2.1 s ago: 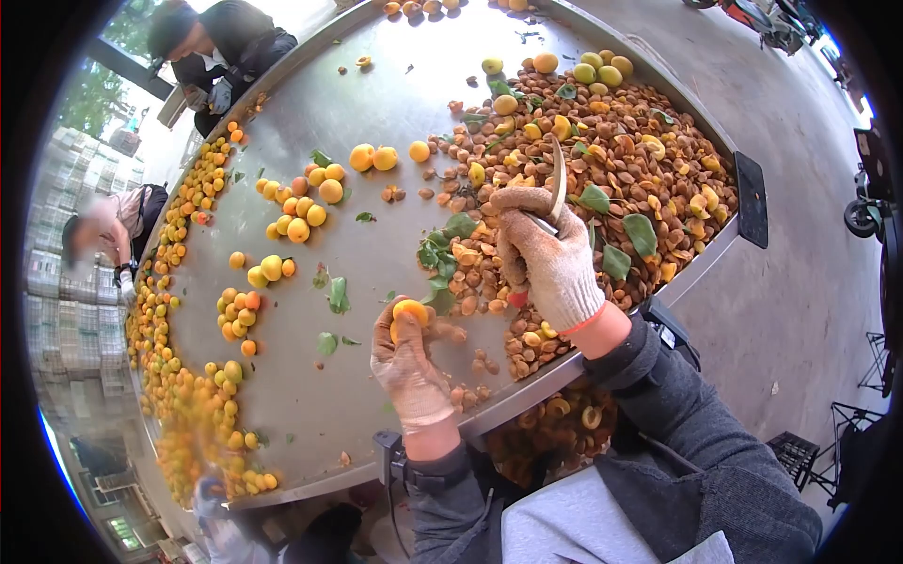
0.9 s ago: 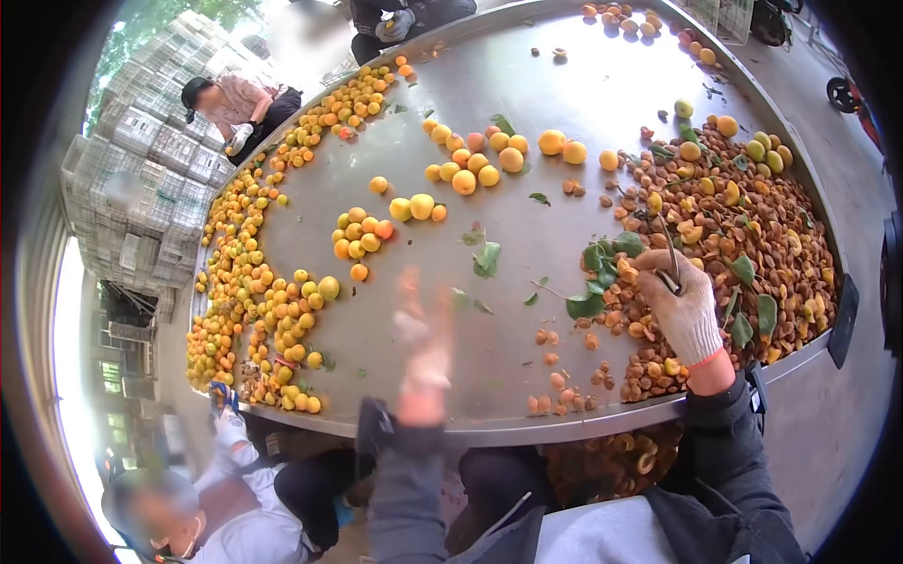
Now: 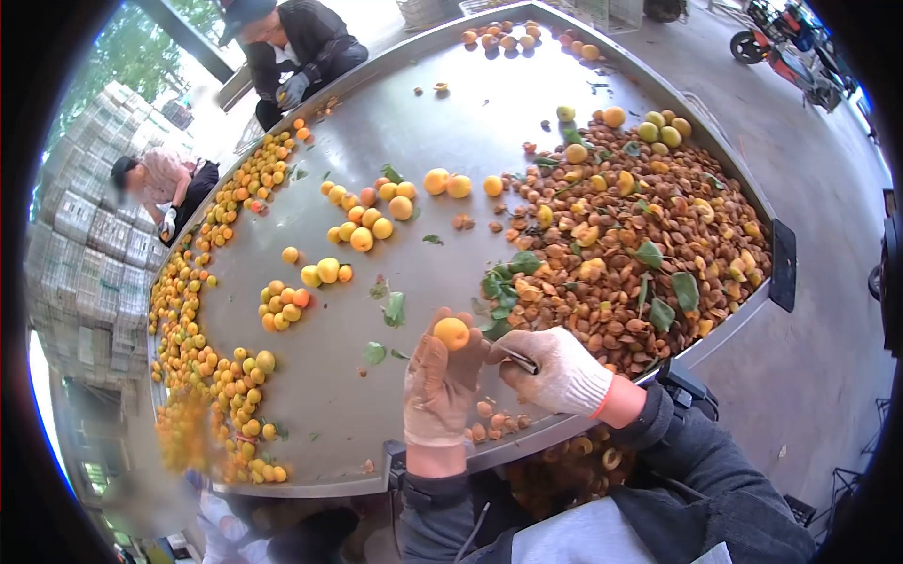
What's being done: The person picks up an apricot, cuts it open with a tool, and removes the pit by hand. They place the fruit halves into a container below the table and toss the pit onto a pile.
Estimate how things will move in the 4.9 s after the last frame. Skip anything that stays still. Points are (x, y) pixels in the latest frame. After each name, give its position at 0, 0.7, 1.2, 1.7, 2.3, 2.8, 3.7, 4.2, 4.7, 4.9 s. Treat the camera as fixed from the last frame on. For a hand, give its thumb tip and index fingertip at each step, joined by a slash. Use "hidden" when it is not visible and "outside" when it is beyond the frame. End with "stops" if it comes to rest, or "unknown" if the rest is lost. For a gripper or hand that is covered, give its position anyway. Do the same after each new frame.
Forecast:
curved knife with red handle: (516, 360) (515, 377) (530, 379) (564, 371) (566, 330) (645, 299) (600, 283) (557, 326) (611, 266) (570, 322)
small orange apricot: (450, 333) (479, 353) (503, 366) (470, 359) (539, 359) (538, 363) (547, 335) (502, 359) hidden hidden
left hand: (429, 343)/(438, 313) (466, 361)/(472, 330) (519, 375)/(492, 342) (495, 367)/(473, 333) (526, 364)/(515, 332) (523, 368)/(515, 333) (537, 339)/(536, 315) (469, 328)/(498, 323) (370, 316)/(362, 289) (336, 271)/(317, 260)
right hand: (510, 370)/(497, 355) (516, 384)/(496, 357) (516, 382)/(501, 366) (542, 383)/(527, 372) (536, 365)/(532, 346) (648, 264)/(614, 257) (615, 232)/(597, 248) (533, 331)/(530, 283) (594, 239)/(571, 236) (564, 276)/(545, 280)

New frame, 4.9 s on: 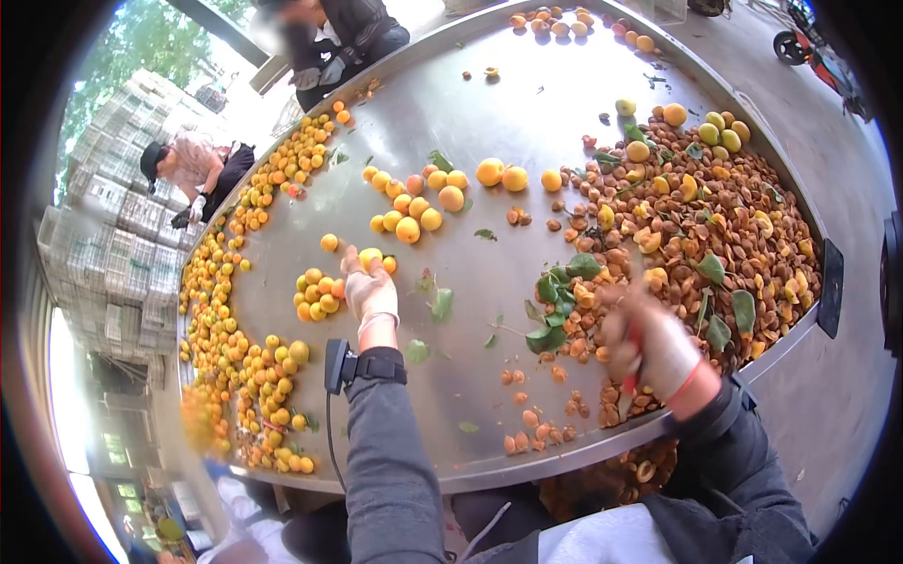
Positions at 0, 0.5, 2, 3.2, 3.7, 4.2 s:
curved knife with red handle: (634, 338) (603, 336) (596, 395) (602, 401) (599, 400) (602, 391)
large yellow-green apricot: (370, 259) (407, 286) (557, 379) (573, 392) (565, 392) (575, 379)
left hand: (379, 263)/(359, 250) (400, 285)/(398, 273) (558, 410)/(542, 348) (590, 410)/(562, 359) (599, 410)/(563, 352) (604, 397)/(570, 349)
right hand: (631, 289)/(610, 291) (581, 352)/(575, 343) (589, 409)/(579, 392) (597, 412)/(587, 394) (590, 401)/(582, 386) (594, 392)/(582, 370)

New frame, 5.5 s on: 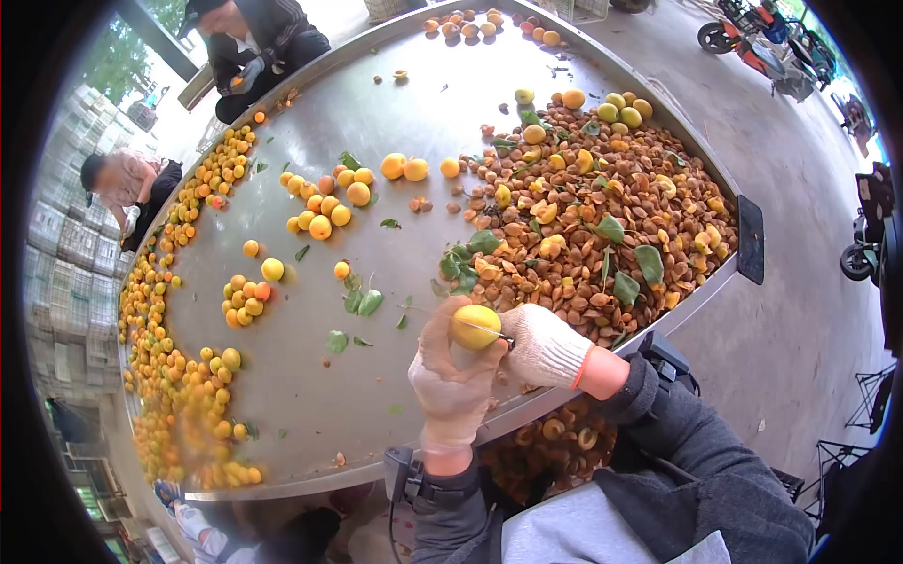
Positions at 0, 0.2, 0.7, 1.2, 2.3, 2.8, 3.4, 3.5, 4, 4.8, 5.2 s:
curved knife with red handle: (504, 338) (504, 341) (493, 342) (504, 336) (502, 319) (501, 314) (500, 307) (496, 303) (492, 310) (510, 291) (508, 299)
large yellow-green apricot: (476, 326) (473, 322) (462, 328) (459, 323) (434, 337) (437, 339) (470, 317) (469, 325) (465, 340) hidden hidden
left hand: (507, 338)/(455, 298) (499, 338)/(456, 296) (496, 336)/(450, 300) (486, 329)/(451, 292) (463, 354)/(400, 299) (467, 352)/(399, 294) (472, 340)/(436, 292) (477, 349)/(439, 292) (479, 357)/(447, 320) (482, 357)/(457, 329) (475, 357)/(460, 334)
right hand: (501, 355)/(482, 341) (495, 345)/(479, 328) (485, 373)/(478, 379) (488, 344)/(477, 334) (491, 331)/(486, 330) (454, 396)/(449, 394) (476, 325)/(465, 296) (474, 327)/(461, 300) (464, 328)/(462, 314) (497, 312)/(486, 296) (498, 332)/(487, 314)

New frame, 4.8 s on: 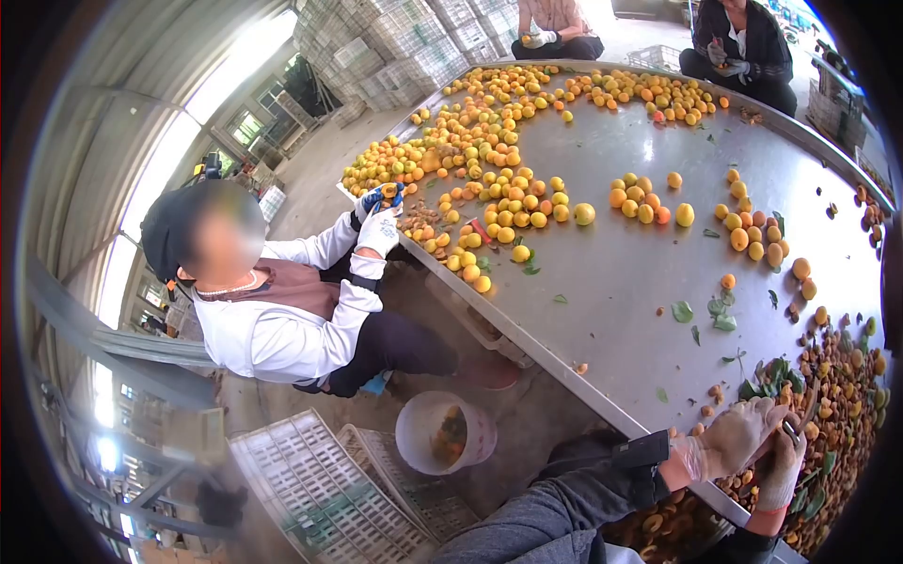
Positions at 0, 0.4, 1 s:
curved knife with red handle: (794, 426) (787, 428) (811, 438)
left hand: (767, 441)/(781, 412) (763, 436)/(777, 416) (784, 450)/(812, 423)
right hand: (782, 428)/(780, 411) (765, 438)/(767, 421) (792, 440)/(787, 432)

